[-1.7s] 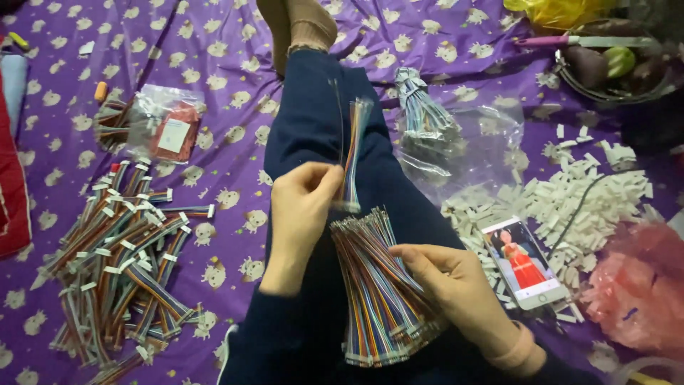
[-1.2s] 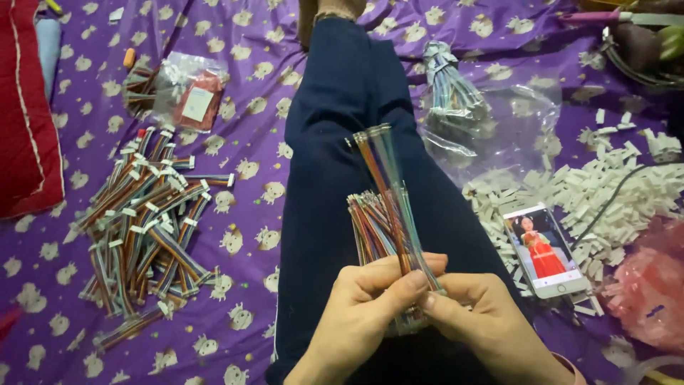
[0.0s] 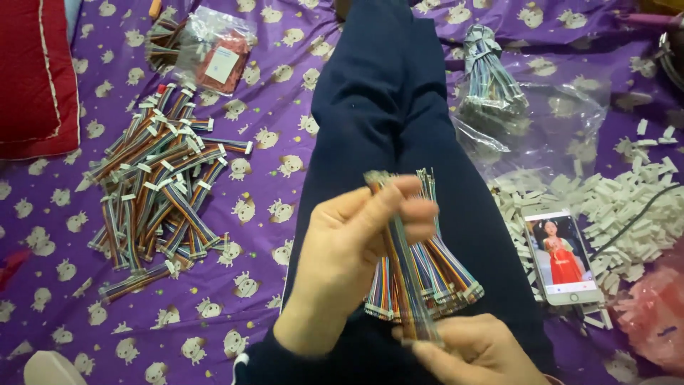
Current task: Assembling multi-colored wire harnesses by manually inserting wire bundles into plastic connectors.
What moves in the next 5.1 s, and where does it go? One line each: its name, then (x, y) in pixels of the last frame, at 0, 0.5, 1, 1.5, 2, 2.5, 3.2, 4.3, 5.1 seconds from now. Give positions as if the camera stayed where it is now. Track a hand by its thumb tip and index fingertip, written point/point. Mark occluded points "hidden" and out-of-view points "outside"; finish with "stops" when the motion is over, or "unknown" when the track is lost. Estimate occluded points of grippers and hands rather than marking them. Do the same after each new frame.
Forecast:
rainbow ribbon wire harness: (403, 262) (437, 278) (451, 280) (454, 310) (449, 309) (433, 312) (436, 295) (434, 307) (428, 308)
left hand: (388, 192)/(415, 183) (461, 281)/(469, 302) (467, 280)/(480, 274) (474, 288)/(483, 297) (466, 290)/(469, 310) (470, 284)/(482, 294) (465, 281)/(478, 283) (466, 280)/(478, 292) (471, 279)/(483, 283)
right hand: (425, 357)/(403, 347) (474, 276)/(464, 259) (484, 274)/(474, 268) (474, 275)/(466, 272) (472, 277)/(467, 275) (475, 274)/(470, 272) (472, 272)/(462, 265) (482, 256)/(443, 261) (474, 262)/(462, 272)

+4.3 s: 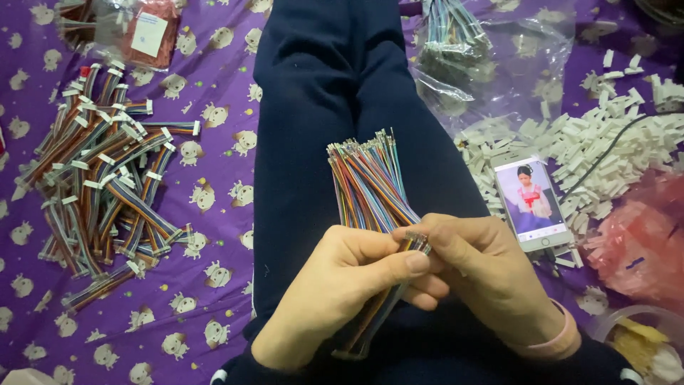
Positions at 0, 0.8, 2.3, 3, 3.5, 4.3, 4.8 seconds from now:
rainbow ribbon wire harness: (383, 299) (379, 300) (375, 256) (359, 277) (354, 291) (344, 281) (348, 278)
white plastic connector: hidden hidden hidden (400, 257) (395, 273) (403, 275) (400, 268)
left hand: (419, 260)/(435, 268) (423, 259)/(439, 260) (396, 248)/(405, 245) (393, 283)/(407, 285) (396, 302)/(409, 304) (380, 285)/(383, 303) (389, 281)/(384, 300)
right hand: (433, 231)/(394, 242) (429, 236)/(418, 249) (416, 226)/(395, 233) (414, 265)/(393, 252) (408, 280)/(386, 274) (415, 277)/(395, 265) (409, 273)/(392, 258)

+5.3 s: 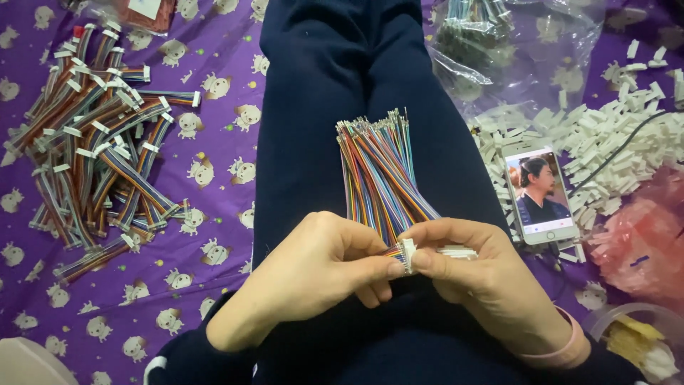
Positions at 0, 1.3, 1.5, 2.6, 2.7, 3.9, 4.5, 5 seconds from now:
rainbow ribbon wire harness: (358, 262) (358, 268) (359, 267) (350, 268) (351, 267) (326, 265) (328, 257) (330, 260)
left hand: (402, 267)/(396, 284) (381, 249)/(389, 252) (379, 240)/(388, 242) (386, 265)/(381, 265) (383, 267)/(378, 267) (390, 255)/(383, 266) (387, 256)/(373, 264) (390, 254)/(388, 263)

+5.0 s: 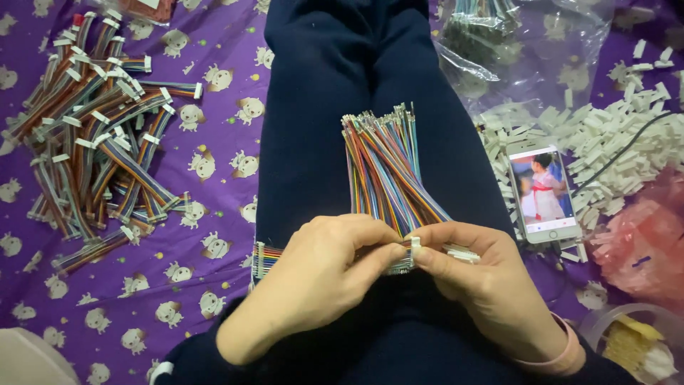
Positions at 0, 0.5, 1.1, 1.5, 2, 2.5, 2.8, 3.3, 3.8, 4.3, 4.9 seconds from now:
rainbow ribbon wire harness: (333, 258) (329, 257) (329, 254) (333, 258) (331, 256) (332, 262) (332, 260) (295, 205) (233, 188) stops
rainbow ribbon wire harness: hidden hidden hidden hidden hidden hidden hidden (409, 182) (414, 176) (388, 184) (378, 185)
white plastic connector: (416, 251) (412, 254) (414, 249) (413, 248) (412, 252) (411, 252) (414, 247) (327, 174) (253, 148) stops
small bunch of white connectors: (462, 253) (457, 255) (459, 254) (458, 254) (458, 255) (458, 254) (460, 252) (529, 227) (520, 239) (474, 277) (473, 278)
left hand: (394, 253)/(392, 262) (391, 249)/(381, 256) (389, 256)/(382, 264) (394, 253)/(387, 264) (390, 253)/(376, 262) (396, 253)/(383, 266) (393, 262)/(383, 269) (317, 200)/(330, 179) (373, 217)/(381, 205) (424, 229)/(456, 233) (414, 209)/(437, 213)
right hand: (422, 258)/(410, 244) (418, 261)/(406, 249) (423, 257)/(407, 238) (420, 256)/(407, 240) (421, 260)/(407, 243) (420, 258)/(410, 244) (423, 254)/(413, 234) (480, 208)/(463, 197) (469, 230)/(463, 225) (430, 270)/(419, 297) (429, 270)/(415, 279)

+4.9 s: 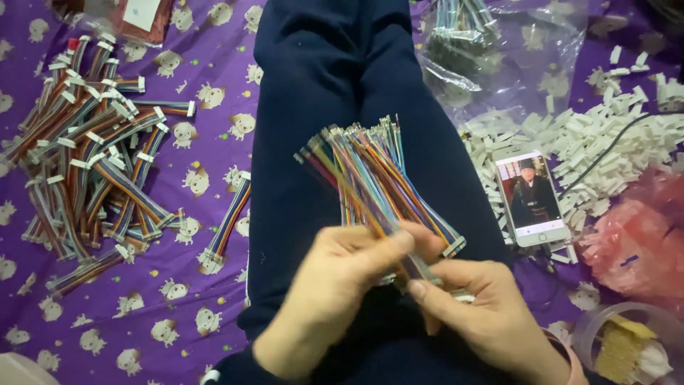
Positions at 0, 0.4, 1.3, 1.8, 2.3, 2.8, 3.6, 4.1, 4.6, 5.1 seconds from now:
rainbow ribbon wire harness: (366, 209) (357, 214) (336, 271) (371, 311) (374, 306) (376, 301) (373, 310) (368, 316) (381, 268) (379, 258)
small bunch of white connectors: (463, 297) (462, 302) (464, 284) (485, 257) (485, 255) (481, 250) (470, 277) (464, 294) (477, 263) (468, 279)
left hand: (400, 235)/(424, 236) (364, 205)/(390, 213) (348, 202)/(378, 198) (418, 274)/(432, 278) (416, 265)/(424, 279) (419, 261)/(428, 272) (422, 271)/(432, 285) (417, 276)/(427, 286) (411, 257)/(418, 253) (408, 247)/(422, 242)
right hand: (420, 291)/(407, 300) (415, 296)/(403, 297) (418, 286)/(414, 305) (429, 241)/(419, 263) (434, 239)/(414, 253) (429, 238)/(411, 249) (416, 237)/(396, 246) (438, 236)/(398, 254) (428, 237)/(411, 242) (436, 230)/(416, 246)

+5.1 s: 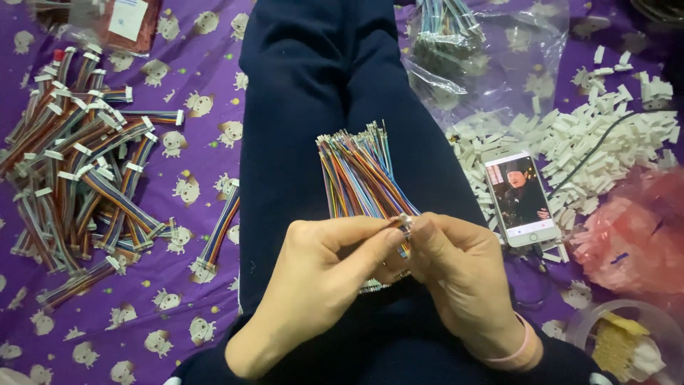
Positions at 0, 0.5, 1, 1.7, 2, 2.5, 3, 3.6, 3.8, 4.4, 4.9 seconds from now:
rainbow ribbon wire harness: (369, 255) (366, 259) (367, 261) (367, 265) (358, 269) (357, 271) (343, 283) (339, 289) (342, 290) (345, 281) (344, 280)
white plastic connector: hidden hidden hidden hidden hidden (384, 237) (383, 265) (398, 271) (412, 274) stops
small bunch of white connectors: (455, 273) (446, 289) (445, 285) (444, 285) (444, 285) (428, 273) (416, 268) (444, 268) (460, 268) (462, 273) (464, 272)
left hand: (396, 242)/(410, 238) (387, 245)/(401, 237) (386, 246)/(401, 241) (395, 259)/(409, 261) (380, 256)/(398, 260) (386, 265)/(405, 268) (375, 287)/(394, 283) (378, 295)/(390, 305) (383, 290)/(387, 309) (385, 285)/(387, 305) (385, 282)/(381, 305)
right hand: (424, 226)/(406, 242) (425, 233)/(403, 250) (420, 235)/(413, 258) (410, 233)/(392, 240) (428, 210)/(404, 233) (399, 243)/(368, 225) (392, 275)/(380, 268) (410, 277)/(385, 265) (425, 279)/(402, 263) stops

